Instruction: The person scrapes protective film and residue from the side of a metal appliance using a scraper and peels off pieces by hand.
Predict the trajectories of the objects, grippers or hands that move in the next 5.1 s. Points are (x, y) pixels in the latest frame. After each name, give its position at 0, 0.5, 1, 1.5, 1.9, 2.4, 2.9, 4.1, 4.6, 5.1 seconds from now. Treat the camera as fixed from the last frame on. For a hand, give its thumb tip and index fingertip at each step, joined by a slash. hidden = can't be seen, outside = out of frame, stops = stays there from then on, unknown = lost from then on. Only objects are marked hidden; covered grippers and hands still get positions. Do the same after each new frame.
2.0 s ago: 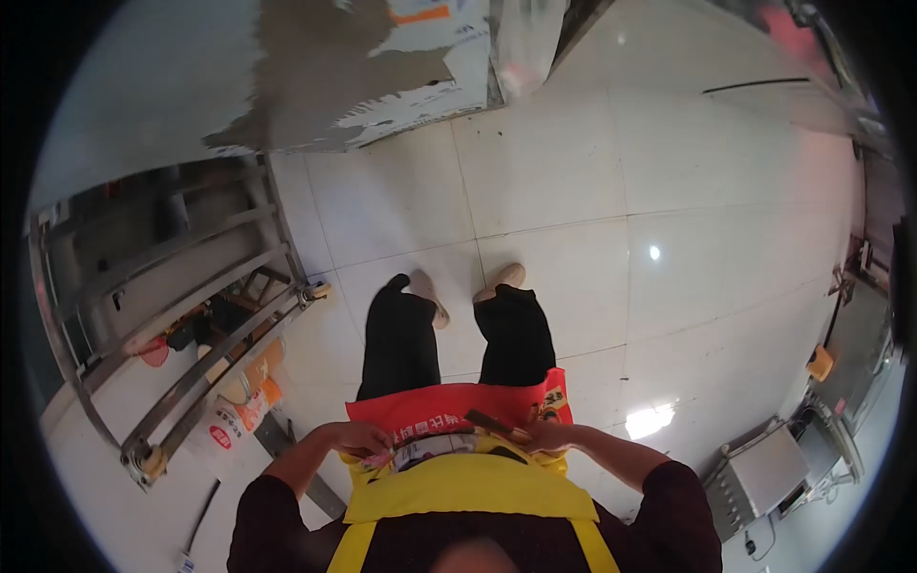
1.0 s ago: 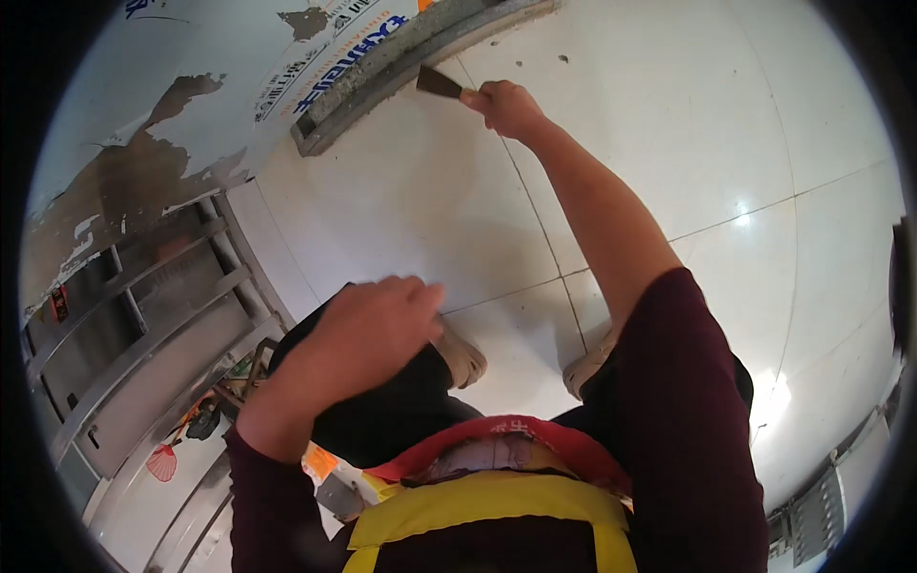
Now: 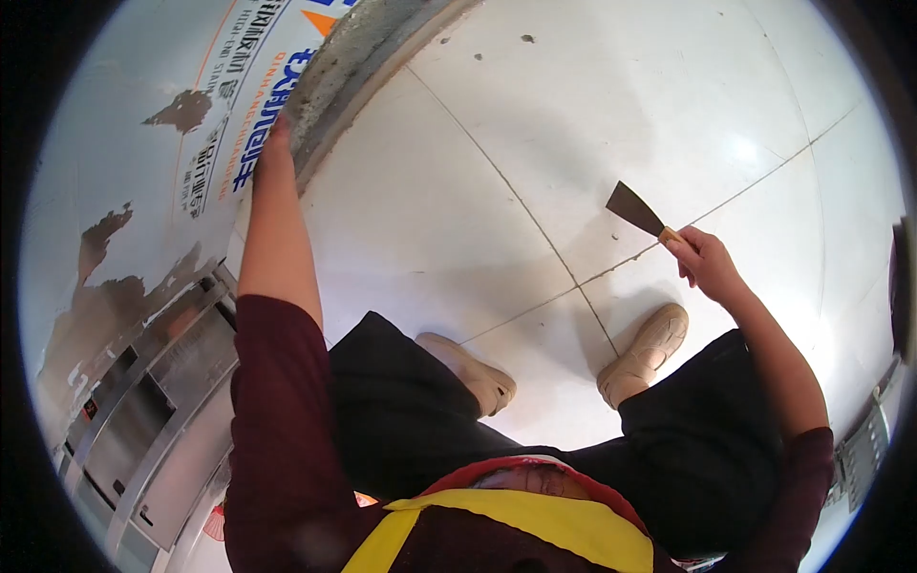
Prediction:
metal scraper with wooden handle: (648, 219) (671, 164) (559, 128) (259, 219) (260, 187) (274, 160) (282, 147) (305, 124) (295, 142) (341, 152)
crumpled clear plastic bag: (324, 69) (365, 71) (618, 151) stops
left hand: (255, 111)/(261, 98) (363, 119)/(378, 90) (409, 351)/(413, 309) (432, 323)/(433, 312) (431, 323)/(442, 315) (410, 323)/(420, 314) (415, 320)/(425, 313) (413, 324)/(424, 321) (425, 323)/(436, 320) (433, 329)/(441, 325)
right hand: (671, 241)/(674, 252) (694, 192)/(688, 208) (624, 170)/(606, 140) (268, 217)/(277, 202) (265, 175)/(270, 170) (264, 143)/(272, 139) (263, 128)/(270, 124) (272, 100)/(278, 95) (277, 110)/(281, 105) (285, 74)/(289, 69)

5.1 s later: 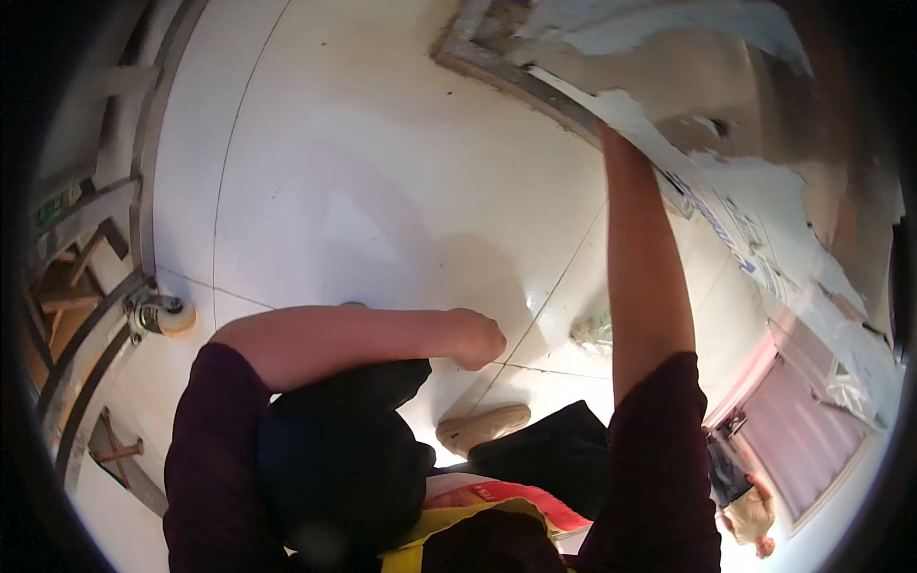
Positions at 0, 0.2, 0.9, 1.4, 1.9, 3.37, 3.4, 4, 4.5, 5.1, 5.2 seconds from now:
metal scraper with wooden handle: (571, 161) (582, 205) (604, 345) (660, 363) (647, 239) (560, 78) (574, 86) (522, 52) (583, 95) (617, 128) (625, 136)
left hand: (470, 355)/(468, 353) (467, 355)/(464, 351) (495, 330)/(497, 315) (667, 359)/(644, 360) (625, 267)/(625, 230) (539, 57)/(547, 46) (553, 68)/(563, 57) (518, 34)/(521, 20) (580, 83)/(594, 73) (618, 120)/(625, 110) (633, 132)/(640, 117)
right hand: (649, 90)/(644, 82) (689, 135)/(685, 124) (626, 350)/(617, 339) (656, 384)/(655, 365) (656, 410)/(666, 379) (634, 401)/(632, 391) (635, 401)/(634, 391) (646, 458)/(655, 439) (650, 469)/(657, 452) (644, 479)/(649, 462) (641, 479)/(648, 462)

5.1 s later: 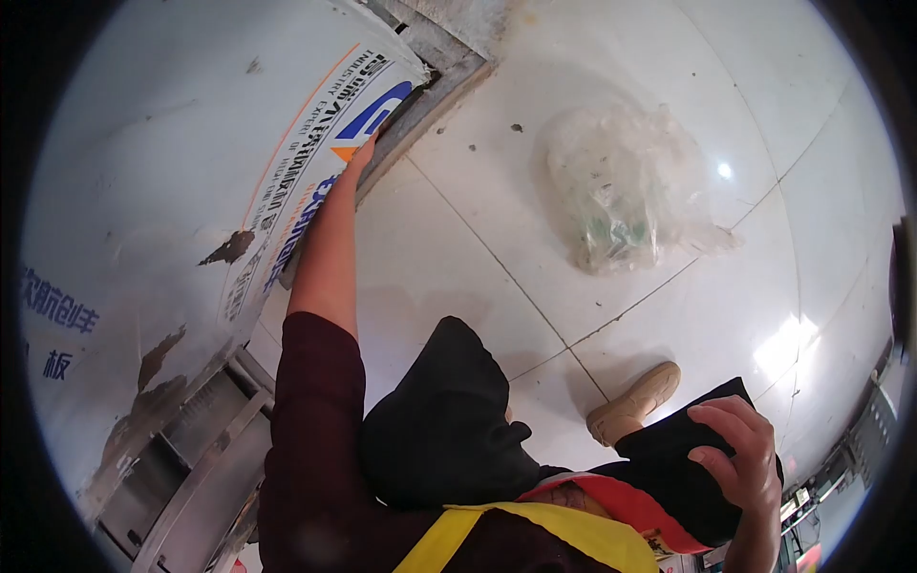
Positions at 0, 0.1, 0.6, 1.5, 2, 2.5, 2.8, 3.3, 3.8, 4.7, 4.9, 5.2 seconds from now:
metal scraper with wooden handle: (390, 120) (382, 129) (468, 70) (344, 155) (391, 99) (485, 61) (346, 153) (328, 163) (332, 163) (359, 124) (368, 114) (370, 119)
left hand: (376, 124)/(370, 111) (375, 124)/(364, 110) (437, 108)/(429, 81) (341, 130)/(340, 114) (373, 120)/(371, 100) (445, 101)/(433, 77) (338, 187)/(324, 170) (322, 163)/(312, 156) (329, 156)/(320, 142) (356, 120)/(352, 107) (363, 105)/(357, 90) (366, 119)/(357, 100)
right hand: (688, 456)/(704, 412) (685, 455)/(701, 413) (687, 459)/(697, 418) (686, 437)/(695, 395) (694, 436)/(706, 394) (695, 439)/(703, 400) (701, 442)/(708, 399) (691, 427)/(697, 382) (685, 420)/(692, 376) (684, 428)/(692, 384) (688, 428)/(695, 383) (691, 433)/(699, 388)

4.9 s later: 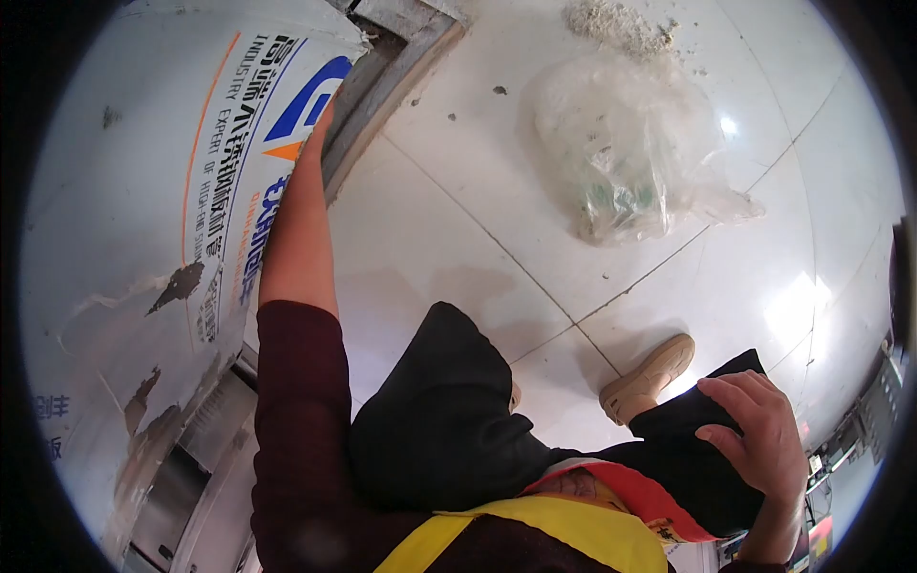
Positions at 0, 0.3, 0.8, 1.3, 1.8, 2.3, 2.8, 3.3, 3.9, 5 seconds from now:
metal scraper with wooden handle: (340, 95) (340, 99) (353, 95) (364, 103) (377, 73) (364, 123) hidden hidden hidden hidden
left hand: (333, 86)/(326, 71) (335, 100)/(324, 82) (350, 103)/(335, 85) (347, 110)/(340, 95) (365, 93)/(364, 79) (347, 145)/(337, 130) (357, 120)/(351, 112) (355, 116)/(353, 108) (342, 131)/(346, 122) (321, 159)/(322, 155)
right hand: (701, 434)/(712, 384) (705, 440)/(716, 390) (704, 455)/(714, 407) (695, 457)/(702, 413) (697, 446)/(707, 401) (718, 461)/(744, 401) unknown

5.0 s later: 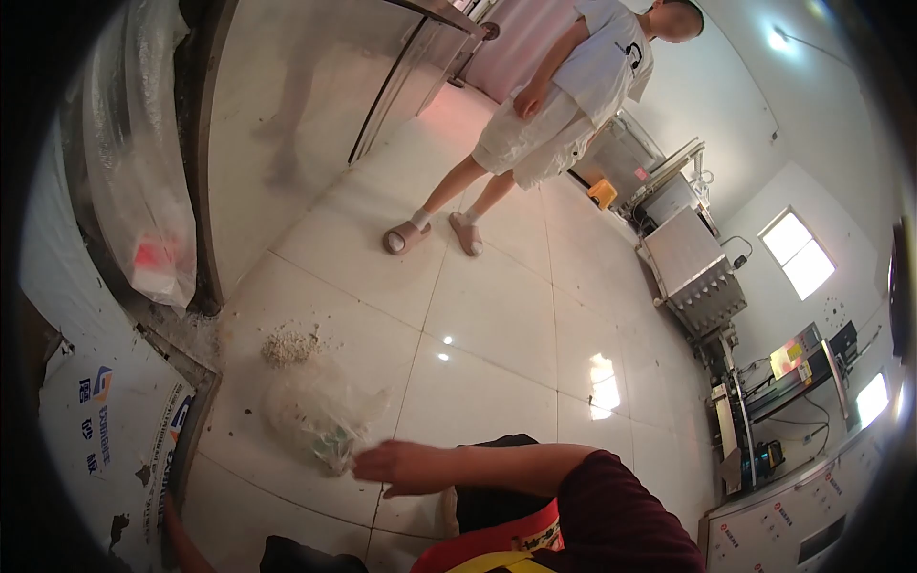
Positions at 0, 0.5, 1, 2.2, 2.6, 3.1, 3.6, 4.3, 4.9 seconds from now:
metal scraper with wooden handle: hidden hidden hidden (170, 450) (168, 449) (165, 427) (150, 449) (164, 431) (160, 458)
left hand: (162, 475)/(160, 474) (164, 464)/(161, 463) (165, 464)/(160, 462) (160, 444)/(150, 439) (159, 437)/(148, 430) (163, 436)/(157, 426) (143, 442)/(141, 438) (163, 427)/(153, 420) (165, 482)/(154, 471)
right hand: (386, 493)/(358, 469) (536, 209)/(582, 122) (661, 342)/(495, 374) (422, 514)/(398, 490) (424, 508)/(400, 481) (423, 505)/(403, 482) (414, 500)/(397, 477) (406, 499)/(393, 477) (420, 510)/(399, 487)

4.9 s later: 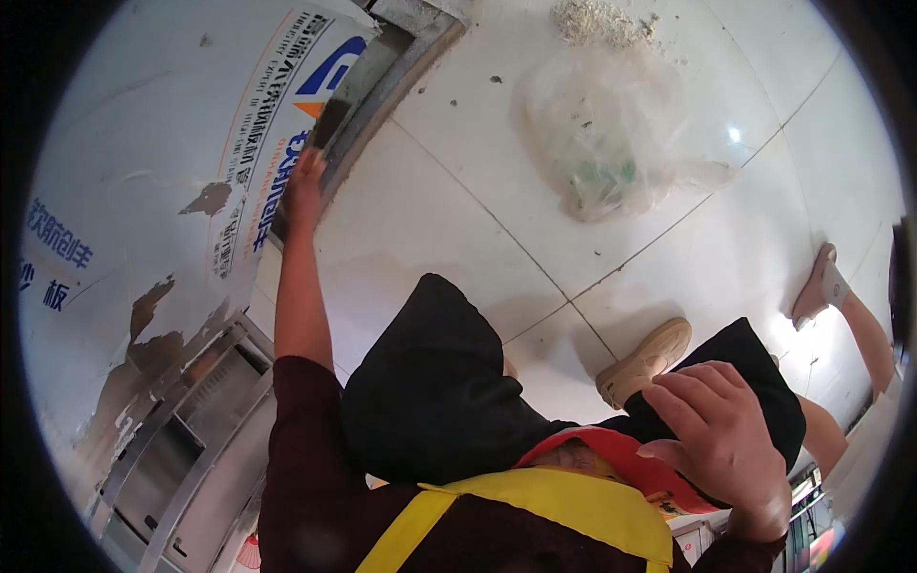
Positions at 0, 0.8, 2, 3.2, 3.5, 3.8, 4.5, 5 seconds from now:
metal scraper with wooden handle: (327, 129) (342, 93) (414, 28) (444, 34) (289, 213) (281, 226) (278, 217) (276, 202)
left hand: (322, 160)/(313, 146) (339, 92)/(336, 80) (390, 65)/(378, 48) (396, 76)/(388, 56) (294, 237)/(286, 229) (269, 244)/(264, 243) (283, 232)/(278, 236) (283, 219)/(280, 218)
right hand: (647, 449)/(661, 391) (638, 414)/(658, 358) (638, 429)/(648, 377) (638, 424)/(650, 364) (632, 414)/(646, 357) (619, 405)/(627, 344) (621, 402)/(641, 341) (621, 402)/(646, 347)

